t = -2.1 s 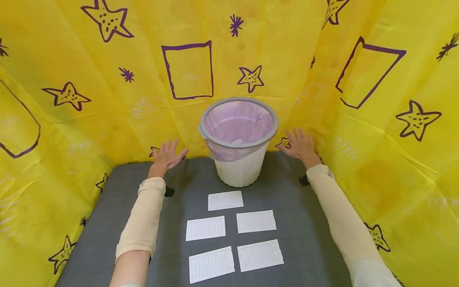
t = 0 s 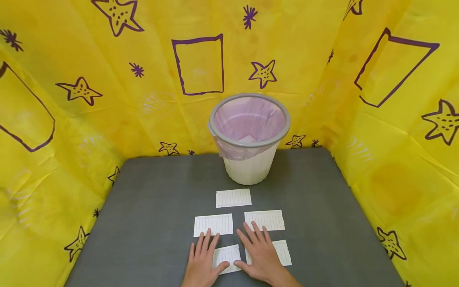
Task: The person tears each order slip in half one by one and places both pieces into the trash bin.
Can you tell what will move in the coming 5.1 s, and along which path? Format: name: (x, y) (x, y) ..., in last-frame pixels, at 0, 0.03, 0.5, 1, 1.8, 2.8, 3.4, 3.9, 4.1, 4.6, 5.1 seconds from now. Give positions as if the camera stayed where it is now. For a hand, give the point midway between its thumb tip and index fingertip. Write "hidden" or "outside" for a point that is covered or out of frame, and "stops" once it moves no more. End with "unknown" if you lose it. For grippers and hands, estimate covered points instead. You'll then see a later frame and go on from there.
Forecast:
white lined order slip: (220, 259) (220, 259) (220, 259) (221, 262) (234, 212) (249, 175) (252, 171) (252, 170) (251, 170) (248, 168) (228, 170)
left hand: (221, 250) (222, 252) (220, 258) (222, 260) (234, 203) (245, 167) (247, 163) (246, 160) (245, 158) (241, 155) (233, 158)
right hand: (233, 249) (231, 251) (226, 261) (225, 261) (235, 205) (250, 167) (252, 163) (252, 162) (252, 162) (254, 162) (261, 162)

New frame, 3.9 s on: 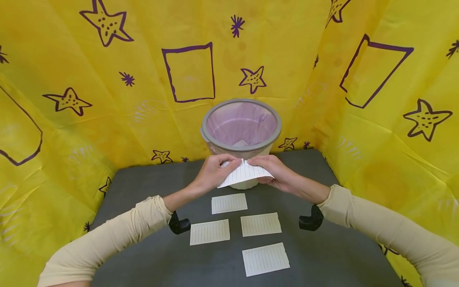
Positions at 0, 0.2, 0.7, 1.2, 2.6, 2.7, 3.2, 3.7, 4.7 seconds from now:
white lined order slip: (245, 173) (244, 173) (241, 171) (222, 175) (159, 135) (159, 130) (181, 115) (204, 109) (237, 137)
torn half of white order slip: hidden hidden hidden (264, 171) (312, 125) (311, 121) (301, 107) (277, 108) (253, 128)
left hand: (239, 163) (238, 162) (234, 158) (226, 162) (160, 132) (160, 127) (181, 109) (205, 104) (233, 111)
right hand: (245, 165) (245, 165) (247, 165) (254, 165) (302, 122) (302, 118) (292, 104) (268, 105) (244, 111)

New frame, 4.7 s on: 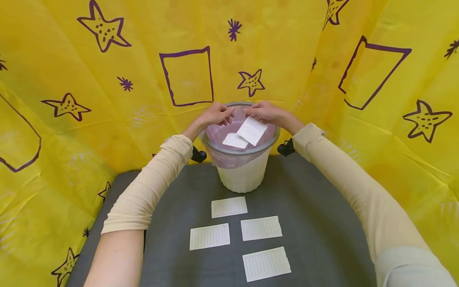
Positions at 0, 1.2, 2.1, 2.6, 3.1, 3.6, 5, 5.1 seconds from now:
left hand: (231, 114) (191, 116) (156, 126) (151, 144) (150, 158) (148, 173) (162, 206) (169, 211)
right hand: (242, 114) (271, 104) (309, 114) (316, 125) (319, 138) (321, 154) (313, 195) (311, 198)

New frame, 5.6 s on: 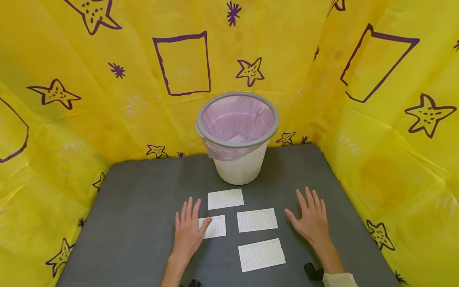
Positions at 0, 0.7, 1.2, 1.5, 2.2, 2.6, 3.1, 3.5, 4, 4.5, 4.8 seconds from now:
white lined order slip: (261, 255) (261, 255) (261, 255) (260, 256) (257, 251) (252, 242) (246, 232) (244, 223) (241, 214) (226, 211) (195, 202)
torn half of white order slip: hidden hidden hidden hidden hidden hidden hidden hidden hidden (254, 208) (280, 197)
left hand: (202, 212) (240, 227) (246, 239) (247, 251) (250, 244) (246, 232) (241, 221) (238, 212) (234, 206) (224, 198) (196, 192)
right hand: (290, 203) (259, 229) (260, 243) (261, 245) (258, 241) (253, 232) (242, 223) (239, 213) (239, 207) (245, 200) (269, 190)

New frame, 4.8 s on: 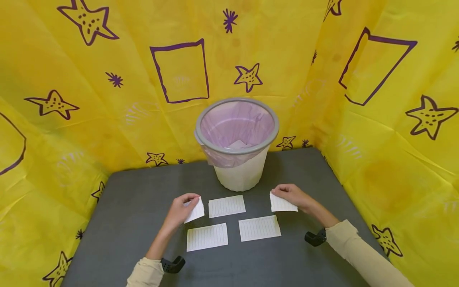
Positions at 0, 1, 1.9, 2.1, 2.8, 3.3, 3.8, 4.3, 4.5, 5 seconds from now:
white lined order slip: (195, 210) (150, 178) (139, 132) (155, 123) (225, 121) (231, 142) hidden hidden hidden hidden
torn half of white order slip: (282, 203) (310, 167) (316, 123) (302, 116) (253, 122) hidden hidden hidden hidden hidden
left hand: (196, 200) (151, 171) (143, 124) (158, 114) (229, 112) (231, 107) (220, 103) (197, 103) (185, 107) (158, 120)
right hand: (271, 196) (298, 161) (303, 115) (289, 110) (240, 115) (236, 109) (239, 106) (261, 101) (275, 101) (300, 103)

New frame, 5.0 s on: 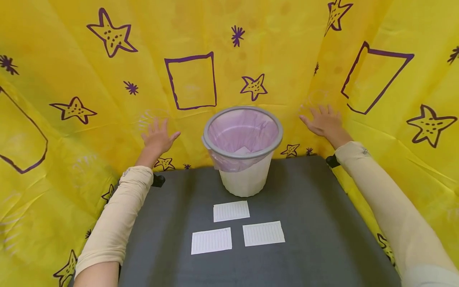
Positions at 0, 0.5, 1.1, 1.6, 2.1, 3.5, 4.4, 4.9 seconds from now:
left hand: (169, 125) (164, 144) (169, 158) (171, 171) (175, 188) (190, 217) (202, 216) (207, 227)
right hand: (303, 110) (306, 125) (306, 141) (308, 160) (306, 182) (284, 212) (232, 215) (217, 230)

